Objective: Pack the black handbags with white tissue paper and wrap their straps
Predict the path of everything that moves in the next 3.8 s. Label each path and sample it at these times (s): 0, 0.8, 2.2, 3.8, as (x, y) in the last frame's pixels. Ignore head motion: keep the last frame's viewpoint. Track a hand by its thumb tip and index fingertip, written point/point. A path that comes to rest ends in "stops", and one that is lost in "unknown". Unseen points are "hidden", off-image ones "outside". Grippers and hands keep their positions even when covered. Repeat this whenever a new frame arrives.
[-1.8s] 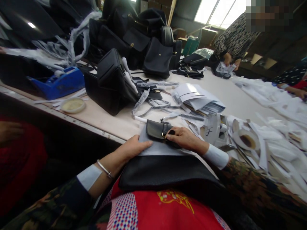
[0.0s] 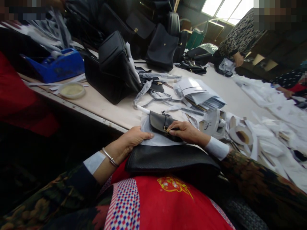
left hand: (156, 136)/(154, 133) (157, 135)/(155, 131) (155, 125)/(156, 130) (160, 130)/(157, 135)
right hand: (169, 133)/(166, 133) (170, 135)/(167, 137) (170, 138)/(165, 139) (190, 141)/(187, 134)

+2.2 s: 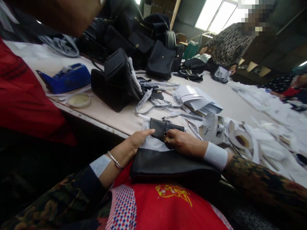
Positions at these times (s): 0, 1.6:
left hand: (157, 131)/(157, 135) (161, 135)/(159, 141)
right hand: (170, 143)/(166, 144) (190, 146)/(187, 139)

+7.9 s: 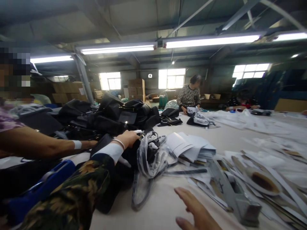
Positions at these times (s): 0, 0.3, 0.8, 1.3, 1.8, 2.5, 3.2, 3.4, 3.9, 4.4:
black handbag with gold zipper: (138, 152) (141, 157) (153, 149) (179, 155) outside outside outside outside outside outside
black strap in translucent white sleeve: (151, 157) (148, 165) (182, 153) (201, 169) outside (140, 228) (144, 216) (151, 214) outside outside
left hand: (132, 144)/(139, 140) (137, 147)/(139, 145) (151, 146)/(150, 145) (189, 165)/(184, 169) outside outside outside outside outside outside
right hand: (172, 216)/(168, 188) (144, 190)/(146, 176) (188, 177)/(185, 182) outside outside outside/(248, 206) outside outside outside unknown

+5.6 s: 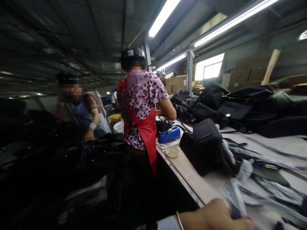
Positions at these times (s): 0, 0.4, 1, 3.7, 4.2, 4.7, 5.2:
black strap in translucent white sleeve: (236, 198) (262, 222) outside hidden hidden outside outside

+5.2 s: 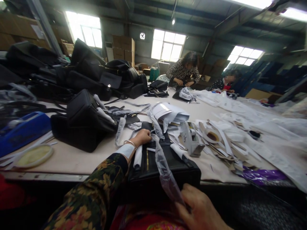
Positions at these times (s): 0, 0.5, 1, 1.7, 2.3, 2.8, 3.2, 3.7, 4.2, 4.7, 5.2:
black handbag with gold zipper: (164, 167) (163, 164) (163, 166) (174, 179) stops
black strap in translucent white sleeve: (166, 172) (179, 166) (191, 155) (180, 137) (169, 148) (175, 146) (177, 149) (167, 163) (179, 155) (178, 147) (151, 130)
left hand: (149, 139)/(150, 140) (149, 139)/(150, 139) (150, 140)/(150, 138) (155, 124)/(158, 119) (176, 134)/(173, 138) (187, 133)/(182, 137) (187, 127)/(186, 135) (159, 95)/(160, 99) (155, 127)/(150, 130) (170, 129)/(169, 138) (166, 145)/(164, 142)
right hand: (183, 199)/(182, 205) (217, 185)/(206, 167) (238, 179)/(213, 158) (204, 162)/(191, 141) (185, 129)/(182, 118) (174, 155)/(178, 169) (171, 155)/(173, 167) (174, 217)/(176, 229) (192, 205)/(181, 212) (173, 156)/(179, 168) (177, 149)/(166, 163)

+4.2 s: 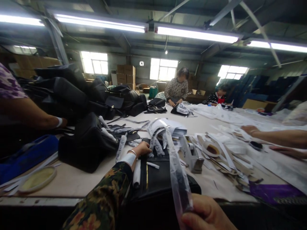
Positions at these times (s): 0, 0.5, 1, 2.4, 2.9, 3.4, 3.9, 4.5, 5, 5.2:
black strap in translucent white sleeve: (177, 169) (173, 161) (147, 146) (146, 158) (149, 158) (158, 161) (150, 157) (158, 162) (153, 164) (158, 168)
left hand: (154, 143)/(150, 146) (165, 145)/(165, 153) (161, 159)/(160, 157) (148, 177)/(150, 180) (155, 187)/(157, 191) (158, 188)/(164, 188) (156, 177)/(155, 183) (160, 189)/(164, 190) (161, 179)/(160, 179) (164, 188)/(167, 190)
right hand: (184, 217)/(178, 229) (169, 170)/(176, 182) (171, 163)/(163, 177) (158, 174)/(154, 173) (156, 185)/(154, 194) (159, 179)/(157, 189) (159, 183)/(156, 194) (156, 177)/(158, 184) (156, 187)/(159, 190) (163, 168)/(169, 178)

